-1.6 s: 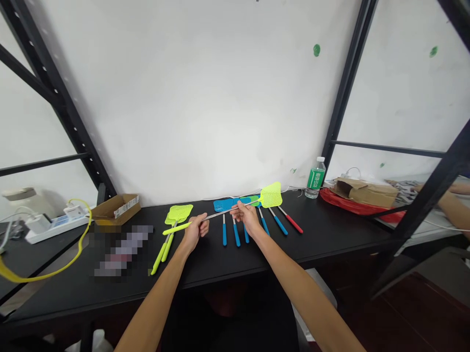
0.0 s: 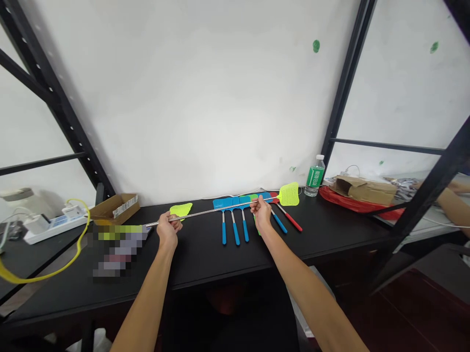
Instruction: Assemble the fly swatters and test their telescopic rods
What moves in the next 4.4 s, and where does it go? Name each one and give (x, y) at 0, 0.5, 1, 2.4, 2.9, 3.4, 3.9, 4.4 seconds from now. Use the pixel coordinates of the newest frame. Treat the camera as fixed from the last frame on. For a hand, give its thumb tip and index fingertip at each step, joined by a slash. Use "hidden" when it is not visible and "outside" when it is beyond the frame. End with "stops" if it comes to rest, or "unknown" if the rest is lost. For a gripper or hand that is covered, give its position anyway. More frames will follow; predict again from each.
yellow-green telescopic fly swatter: (200, 213) (201, 213) (195, 218) (184, 212) (168, 212) (167, 216) stops
left hand: (170, 211)/(167, 225) (167, 210)/(175, 225) (145, 216)/(149, 227) (156, 209)/(166, 221) (184, 205)/(181, 216) (186, 210)/(182, 219) stops

